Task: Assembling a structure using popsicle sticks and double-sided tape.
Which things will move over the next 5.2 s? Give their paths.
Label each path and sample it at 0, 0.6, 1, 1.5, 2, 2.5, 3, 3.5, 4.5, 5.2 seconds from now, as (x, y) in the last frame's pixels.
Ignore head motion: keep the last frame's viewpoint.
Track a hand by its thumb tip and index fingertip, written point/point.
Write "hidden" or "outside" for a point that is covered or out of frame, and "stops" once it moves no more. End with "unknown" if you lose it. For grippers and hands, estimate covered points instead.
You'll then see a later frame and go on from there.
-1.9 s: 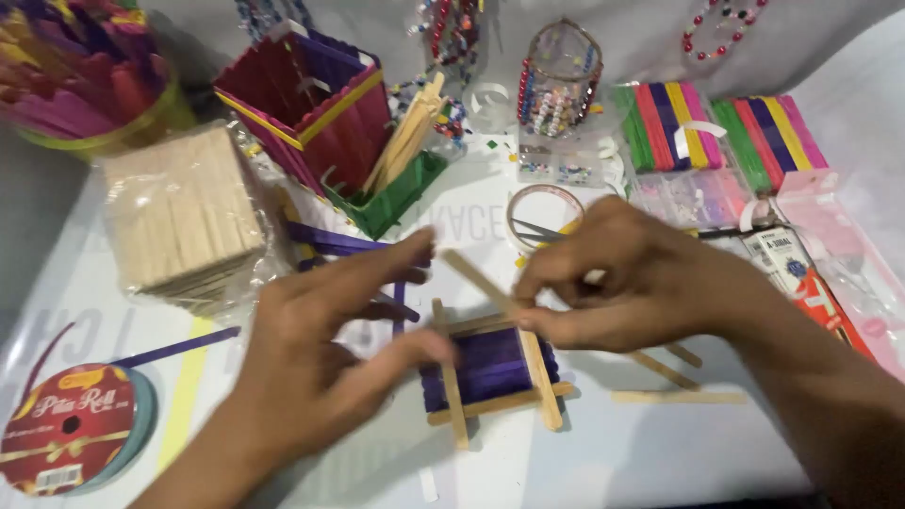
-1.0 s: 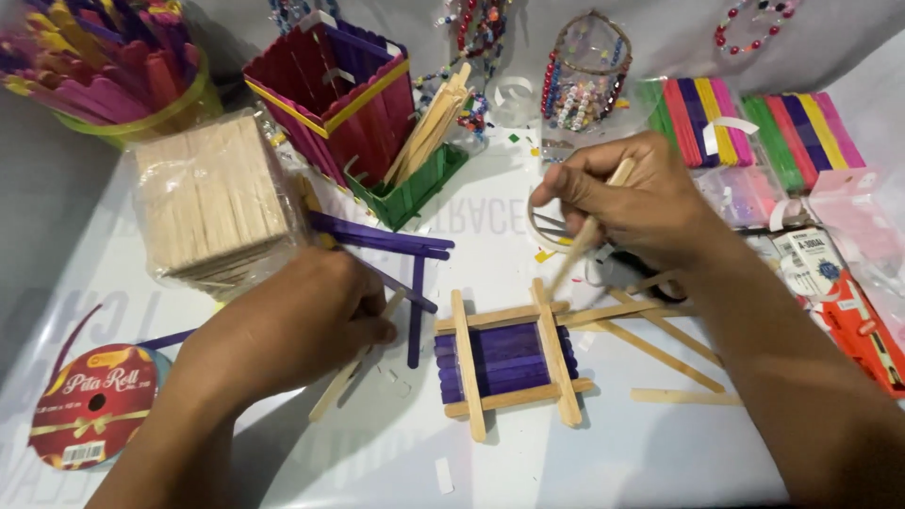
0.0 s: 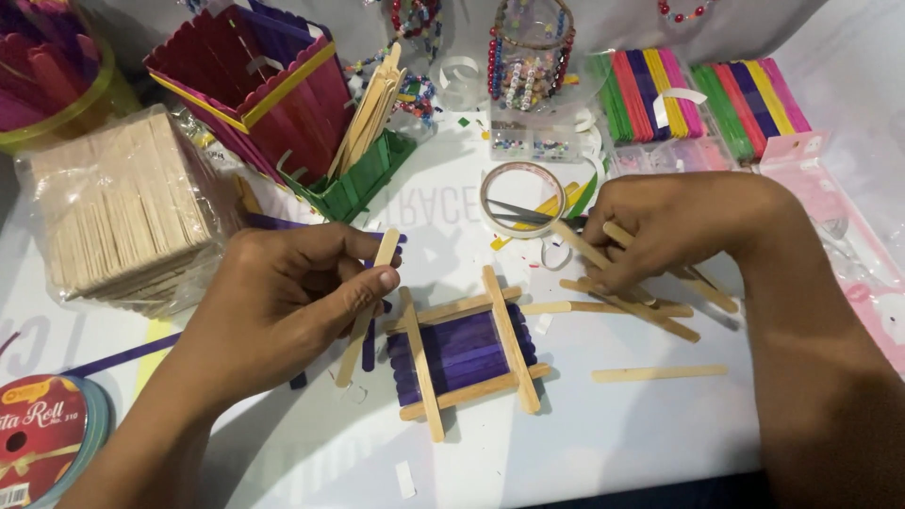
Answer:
plain wooden popsicle stick: (368, 308) (596, 308) stops
plain wooden popsicle stick: (601, 262) (671, 183) (531, 265) (432, 245) (412, 237) (402, 231) (366, 222) (457, 268) (390, 233) (407, 242)
plain wooden popsicle stick: (670, 266) (719, 182) (727, 246) (733, 327) (766, 322) (699, 361) (579, 294) (610, 282) (592, 263) (579, 207)
plain wooden popsicle stick: (573, 307) (573, 307) (573, 307) (573, 307) (573, 307) (573, 307) (527, 302) (531, 291) (478, 271) (499, 269)
plain wooden popsicle stick: (643, 312) (643, 312) (643, 312) (603, 285) (623, 297) (645, 301) stops
left hand: (391, 278)/(384, 293) (643, 261)/(607, 243) (562, 253)/(546, 280) (460, 216)/(463, 248) (438, 206)/(446, 240) (430, 204)/(441, 230) (393, 202)/(400, 253) (476, 330)/(440, 291) (469, 254)/(386, 279) (488, 258)/(407, 285)
right hand: (587, 293)/(606, 304) (656, 232)/(648, 239) (632, 271)/(638, 282) (656, 316)/(688, 328) (698, 328)/(699, 334) (671, 374)/(696, 394) (546, 306)/(560, 311) (602, 298)/(620, 298) (512, 263)/(510, 258) (530, 275)/(598, 287)

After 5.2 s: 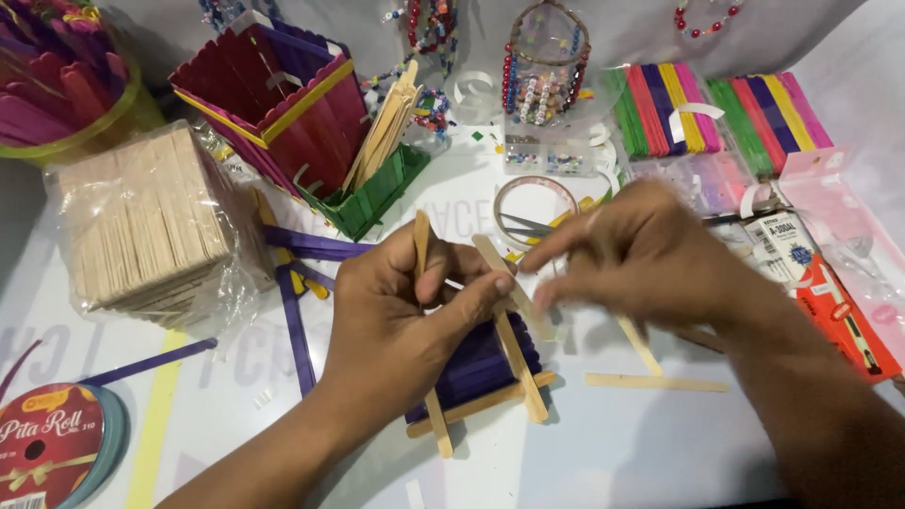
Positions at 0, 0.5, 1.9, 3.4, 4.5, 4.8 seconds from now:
plain wooden popsicle stick: (421, 262) (458, 267) (358, 159) (412, 178) (414, 180) (434, 193)
plain wooden popsicle stick: (594, 226) (666, 238) hidden hidden hidden hidden
plain wooden popsicle stick: (512, 287) (594, 334) (594, 334) (594, 334) hidden hidden
left hand: (503, 278)/(421, 305) (453, 233)/(492, 246) (414, 216)/(352, 126) (425, 220)/(448, 203) (424, 226)/(455, 209) (442, 237)/(471, 222)
right hand: (544, 293)/(613, 308) (598, 268)/(618, 276) (638, 283)/(644, 287) (649, 282)/(667, 281) (675, 305)/(667, 304) (650, 307)/(644, 292)

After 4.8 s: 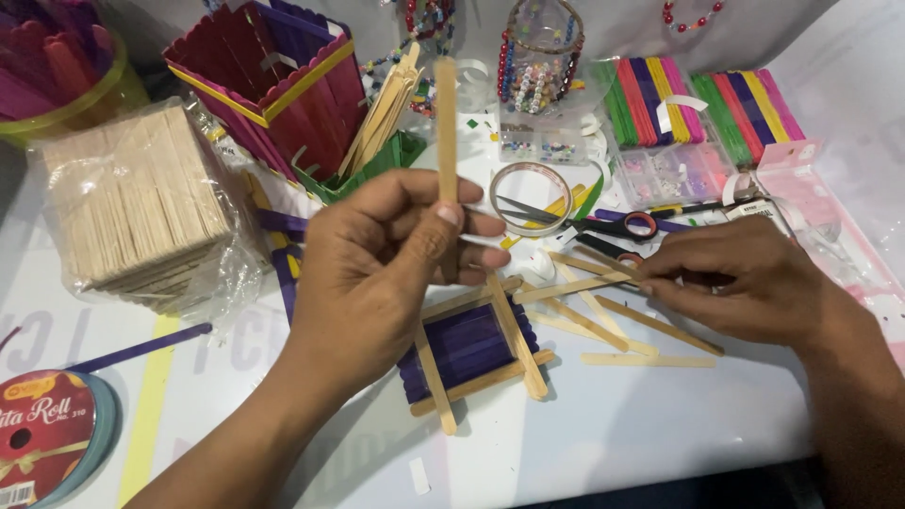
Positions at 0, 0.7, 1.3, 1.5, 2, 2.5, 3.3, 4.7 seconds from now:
plain wooden popsicle stick: (447, 170) (354, 195) (382, 191) (385, 190) (559, 237) (439, 242) (293, 179) (355, 194)
plain wooden popsicle stick: (622, 271) (500, 271) (485, 260) (491, 267) (548, 285) stops
plain wooden popsicle stick: hidden hidden (585, 299) (600, 284) (736, 233) (565, 253) (467, 194) (508, 240)
left hand: (455, 213)/(482, 200) (418, 195)/(443, 217) (449, 210)/(465, 232) (452, 216)/(465, 237) (592, 266)/(596, 264) (584, 247)/(583, 264) (440, 164)/(462, 184) (481, 198)/(510, 207)
right hand: (643, 288)/(636, 274) (547, 310)/(511, 269) (690, 321)/(709, 316) (686, 298)/(684, 306) (771, 265)/(751, 253) (589, 288)/(601, 283) (700, 258)/(678, 246) (609, 252)/(596, 220)

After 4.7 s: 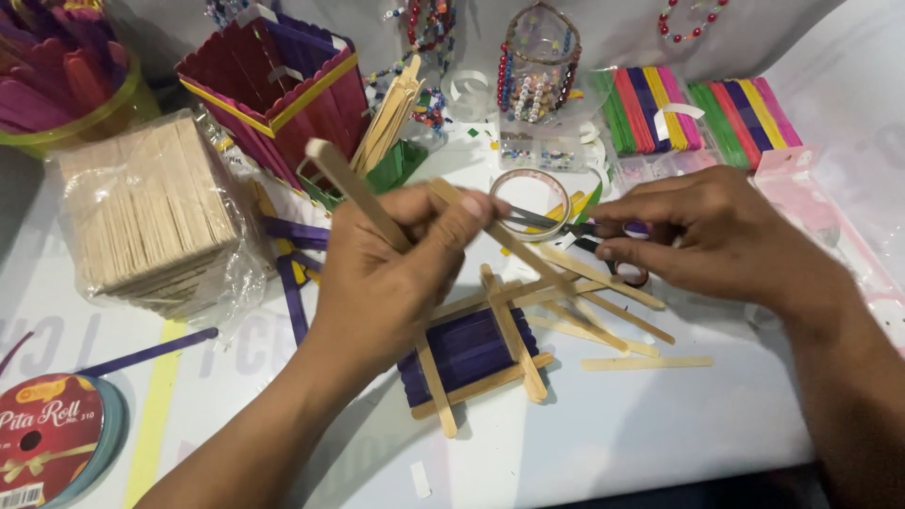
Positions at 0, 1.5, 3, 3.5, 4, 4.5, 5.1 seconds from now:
plain wooden popsicle stick: (361, 198) (528, 231) (553, 258) (564, 247) (513, 242) (384, 84) (352, 97)
plain wooden popsicle stick: (509, 245) (595, 277) stops
left hand: (480, 202)/(509, 211) (480, 221)/(476, 251) (502, 270)/(480, 292) (512, 275)/(499, 269) (473, 255)/(477, 242) (375, 147)/(380, 116) (353, 121)/(355, 123)
right hand: (609, 257)/(595, 225) (632, 288)/(634, 297) (602, 245)/(602, 237) (612, 217)/(626, 224) (572, 232)/(581, 215) (684, 141)/(672, 141) (591, 300)/(589, 291)

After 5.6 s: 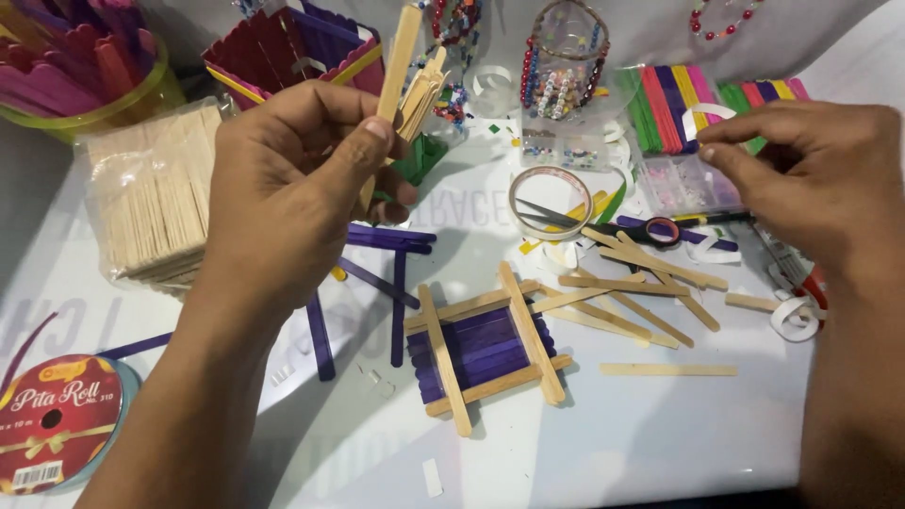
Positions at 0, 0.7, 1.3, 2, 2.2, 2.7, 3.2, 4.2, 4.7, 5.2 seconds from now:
white double-sided tape roll: (550, 202) (547, 205) (553, 187) (535, 288) (520, 249) (541, 287) (577, 296) (549, 251) (602, 308) (644, 281)
plain wooden popsicle stick: (389, 102) (354, 79) (460, 202) (525, 278) (424, 205) (457, 217) (491, 231) (452, 242) (497, 272) (495, 220)
left hand: (388, 119)/(394, 134) (349, 99)/(360, 116) (505, 219)/(506, 204) (492, 249)/(534, 224) (490, 204)/(487, 187) (523, 240)/(522, 254) (559, 263)/(567, 258) (544, 262)/(523, 240) (550, 270)/(560, 258) (501, 220)/(544, 191)
right hand: (706, 143)/(708, 125) (617, 216)/(580, 208) (601, 210)/(592, 203) (569, 288)/(562, 256) (569, 302)/(556, 262) (560, 336)/(540, 297) (600, 360)/(579, 361) (535, 308)/(548, 219) (564, 287)/(568, 253) (607, 259)/(607, 261)

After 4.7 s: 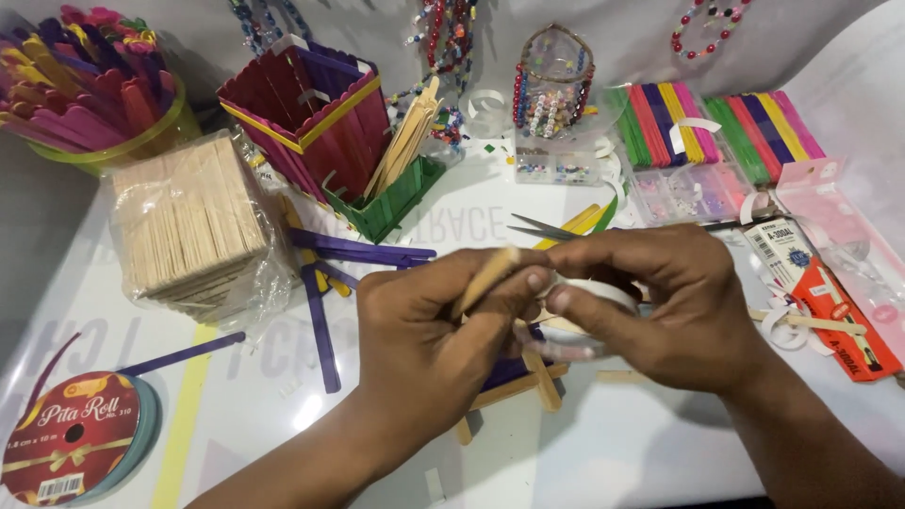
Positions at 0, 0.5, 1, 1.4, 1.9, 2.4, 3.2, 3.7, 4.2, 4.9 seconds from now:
white double-sided tape roll: (583, 314) (621, 288) (614, 305) (611, 306) (601, 307) (599, 311) (606, 305) (612, 307) (623, 307) (639, 307)
plain wooden popsicle stick: (484, 283) (480, 235) (528, 269) (534, 272) (533, 277) (524, 280) (535, 277) (551, 280) (543, 276) (557, 299)
left hand: (532, 279)/(541, 268) (483, 234)/(526, 207) (532, 275)/(558, 243) (535, 276)/(556, 241) (533, 277)/(553, 267) (522, 272)/(545, 269) (526, 271)/(538, 229) (555, 292)/(556, 273) (532, 285)/(541, 262) (572, 328)/(576, 291)
right hand: (552, 296)/(554, 263) (588, 268)/(589, 270) (565, 281)/(575, 280) (565, 281)/(575, 283) (563, 285)/(571, 284) (554, 283)/(566, 294) (559, 285)/(569, 285) (569, 275)/(579, 280) (559, 283)/(564, 288) (571, 295)/(578, 281)

